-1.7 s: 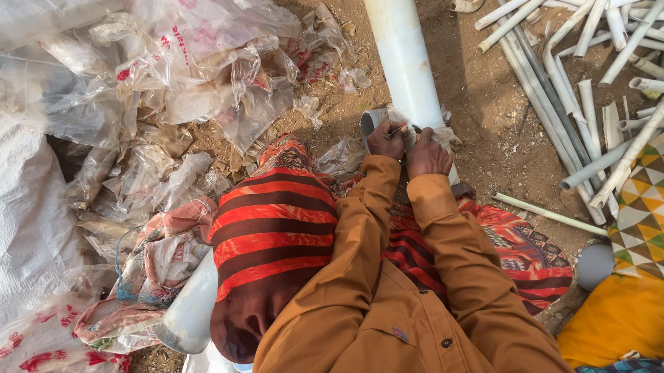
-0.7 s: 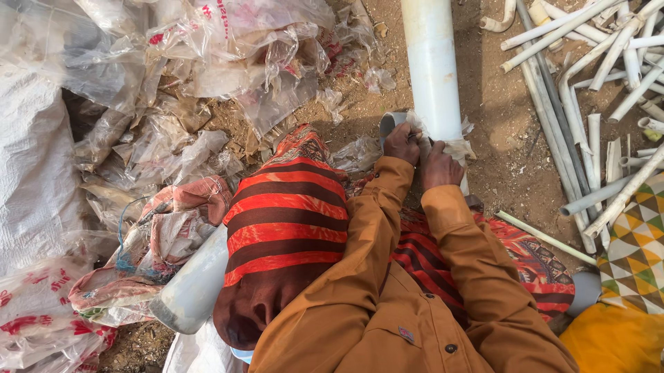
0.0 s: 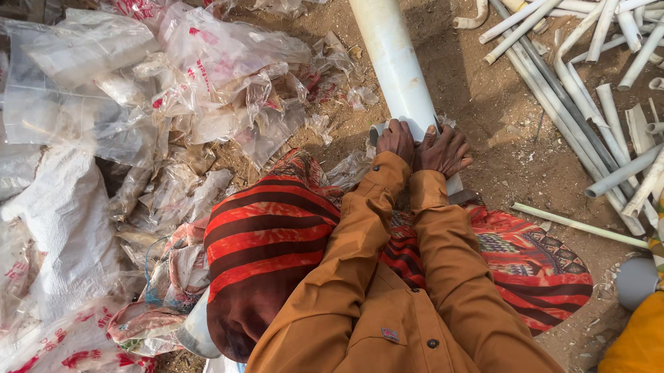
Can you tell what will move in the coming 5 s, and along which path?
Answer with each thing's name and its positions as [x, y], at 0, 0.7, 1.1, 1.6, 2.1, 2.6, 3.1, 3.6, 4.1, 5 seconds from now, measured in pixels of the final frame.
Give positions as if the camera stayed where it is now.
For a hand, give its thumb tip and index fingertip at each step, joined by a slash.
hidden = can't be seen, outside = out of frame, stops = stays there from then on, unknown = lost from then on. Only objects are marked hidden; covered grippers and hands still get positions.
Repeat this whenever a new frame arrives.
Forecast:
large white PVC pipe: [407, 91] [420, 115] [427, 120] [410, 127] [416, 128] [387, 134] [389, 133] [377, 115] [383, 106] [390, 125]
small knife: [438, 125] [445, 142] [449, 152] [448, 153] [446, 155] [432, 166] [390, 182] [413, 158] [428, 136] hidden
short grey pipe piece: [378, 134] [378, 134] [378, 134] [378, 134] [378, 134] [378, 134] [378, 134] [356, 157] [363, 145] [389, 128]
clear plastic tape wrapping: [421, 155] [431, 168] [424, 151] [432, 168] [439, 162] [409, 180] [356, 173] [383, 160] [387, 132] [411, 151]
left hand: [412, 138]/[401, 132] [419, 163]/[415, 161] [415, 170]/[409, 169] [425, 182]/[417, 181] [441, 158]/[431, 163] [394, 172]/[386, 175] [339, 159]/[323, 160] [354, 151]/[358, 161] [359, 144]/[359, 147] [398, 159]/[394, 155]
right hand: [433, 126]/[445, 127] [470, 125]/[467, 133] [445, 155]/[452, 156] [453, 137]/[452, 150] [442, 156]/[449, 158] [424, 156]/[434, 158] [381, 186]/[393, 158] [404, 146]/[409, 146] [416, 129]/[414, 138] [404, 184]/[426, 163]

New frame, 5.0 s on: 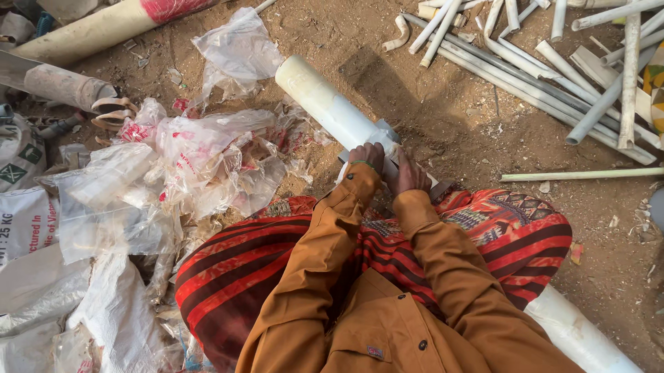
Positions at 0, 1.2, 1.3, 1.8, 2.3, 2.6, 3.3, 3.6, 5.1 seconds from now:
large white PVC pipe: [356, 131] [349, 127] [351, 131] [353, 137] [365, 139] [370, 138] [364, 130] [364, 129] [366, 121]
small knife: hidden [416, 156] [425, 159] [416, 168] [400, 159] [400, 164] [394, 168] [394, 162] [414, 158]
clear plastic tape wrapping: [386, 145] [392, 163] [394, 168] [389, 167] [384, 161] [387, 157] [394, 149] [389, 147] [395, 138]
left hand: [377, 156]/[373, 154] [368, 164]/[368, 148] [370, 153]/[369, 156] [368, 168]/[365, 161] [374, 176]/[372, 166] [381, 173]/[379, 166] [389, 159]/[384, 159] [392, 156]/[384, 156] [399, 156]/[395, 151]
right hand: [388, 176]/[400, 150] [413, 164]/[418, 162] [421, 164]/[423, 165] [419, 178]/[422, 169] [406, 167]/[404, 153] [409, 174]/[406, 159] [399, 179]/[399, 162] [397, 167]/[399, 153] [407, 161]/[414, 167]

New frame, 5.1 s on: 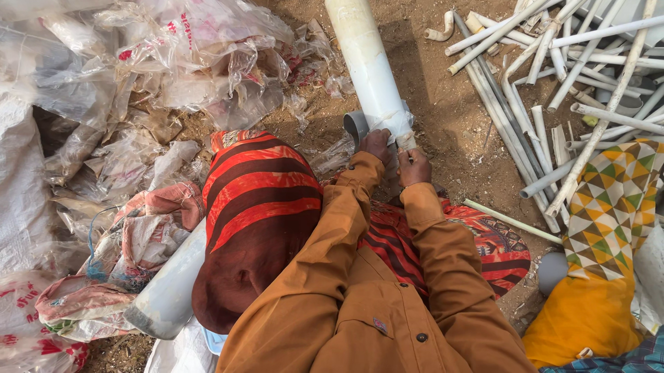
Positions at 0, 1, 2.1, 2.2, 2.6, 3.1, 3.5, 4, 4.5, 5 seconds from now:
large white PVC pipe: [380, 95] [378, 97] [382, 105] [382, 106] [385, 111] [380, 111] [378, 106] [379, 112] [380, 113] [386, 107]
small knife: [405, 152] [403, 135] [395, 147] [384, 139] [383, 143] hidden hidden hidden [410, 134] [416, 120]
clear plastic tape wrapping: [394, 126] [390, 131] [384, 138] [389, 132] [386, 139] [381, 146] [377, 142] [388, 141] [391, 140] [393, 137]
left hand: [389, 144]/[387, 137] [387, 142]/[387, 137] [379, 153]/[380, 150] [383, 156]/[383, 150] [378, 158]/[380, 152] [375, 158]/[372, 155] [366, 153]/[364, 150] [377, 159]/[377, 141] [391, 154]/[387, 152] [386, 157]/[381, 155]
right hand: [399, 152]/[399, 161] [402, 147]/[410, 138] [403, 160]/[398, 143] [399, 161]/[393, 143] [400, 163]/[393, 145] [398, 173]/[394, 150] [402, 175]/[402, 156] [405, 143]/[411, 145] [416, 136]/[416, 138] [419, 131]/[421, 133]

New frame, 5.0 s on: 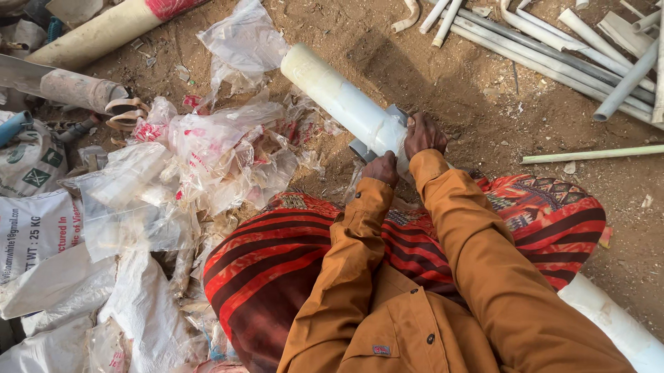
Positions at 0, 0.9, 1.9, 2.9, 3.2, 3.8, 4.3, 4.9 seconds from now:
large white PVC pipe: [367, 120] [361, 119] [361, 121] [364, 123] [364, 127] [332, 102] [332, 106] [337, 107]
small knife: [403, 114] [387, 150] [398, 159] [405, 162] [399, 158] [412, 124] [370, 111] [370, 118]
clear plastic tape wrapping: [392, 141] [387, 142] [390, 148] [391, 151] [389, 149] [369, 127] [369, 132] [364, 136]
left hand: [395, 163]/[392, 162] [395, 165]/[393, 163] [394, 169]/[394, 165] [388, 167]/[389, 166] [387, 168]/[386, 167] [362, 117]/[361, 118] [363, 127]/[352, 119] [354, 120]/[357, 120]
right hand: [410, 122]/[416, 122] [413, 162]/[399, 152] [417, 169]/[400, 154] [420, 176]/[403, 159] [410, 164]/[406, 152] [415, 137]/[412, 127] [382, 116]/[382, 111] [380, 124]/[371, 114]

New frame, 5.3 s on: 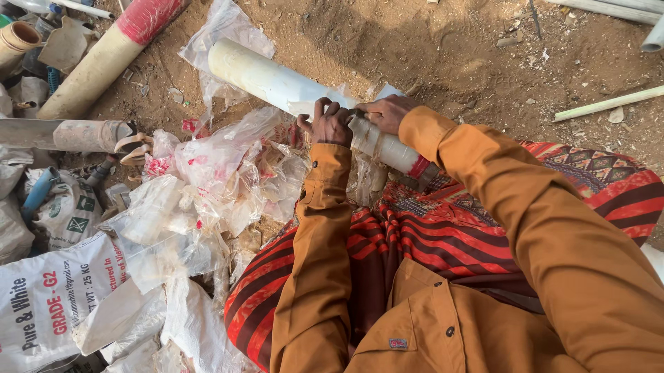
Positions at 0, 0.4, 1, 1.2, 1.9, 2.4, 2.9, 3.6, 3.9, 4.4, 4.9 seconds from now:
small knife: [355, 112] [357, 113] [360, 114] [347, 114] [376, 97] [376, 86] [368, 98] [356, 114] [361, 129] [431, 104] [422, 110]
clear plastic tape wrapping: [359, 133] [350, 117] [351, 119] [350, 123] [362, 118] [361, 114] [362, 117] [356, 117] [357, 112] [360, 118] [358, 120]
left hand: [346, 118]/[349, 116] [344, 118]/[346, 119] [339, 121]/[340, 121] [338, 123]/[341, 121] [349, 132]/[345, 123] [348, 115]/[349, 117] [343, 119]/[348, 118] [347, 118]/[348, 117] [297, 116]/[301, 123] [281, 150]/[280, 152] [291, 137]/[284, 142]
right hand: [369, 118]/[356, 109] [367, 117]/[351, 112] [375, 117]/[358, 106] [368, 120]/[353, 112] [380, 112]/[389, 102] [386, 103]/[388, 88] [371, 100]/[368, 87] [370, 120]/[359, 106] [377, 133]/[367, 121] [421, 111]/[432, 103] [419, 117]/[431, 109]

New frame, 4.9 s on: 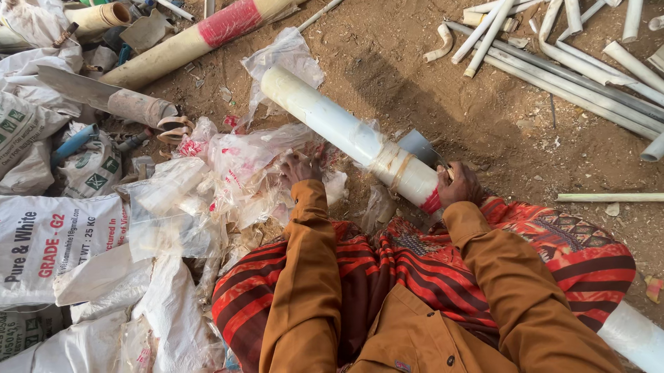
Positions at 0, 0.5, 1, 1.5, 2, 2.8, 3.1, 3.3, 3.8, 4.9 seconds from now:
small knife: [443, 164] [440, 170] [437, 165] [436, 171] [429, 161] hidden hidden hidden hidden [436, 152]
clear plastic tape wrapping: [384, 157] [381, 162] [396, 164] [392, 165] [378, 169] [374, 158] [374, 152] [375, 149] [381, 155] [413, 91]
left hand: [321, 157]/[312, 161] [359, 120]/[355, 120] [380, 142]/[377, 145] [384, 170]/[381, 169] [355, 139]/[325, 118] [367, 140]/[367, 141] [369, 141]/[368, 141] [370, 141]/[369, 140] [371, 141]/[371, 142] [400, 90]/[405, 94]
right hand: [439, 169]/[451, 166] [436, 170]/[446, 168] [435, 170]/[445, 167] [436, 177]/[444, 173] [424, 166]/[432, 166] [380, 148]/[374, 146] [377, 151]/[378, 151] [378, 150]/[376, 149] [372, 169]/[373, 156] [428, 161]/[433, 162]

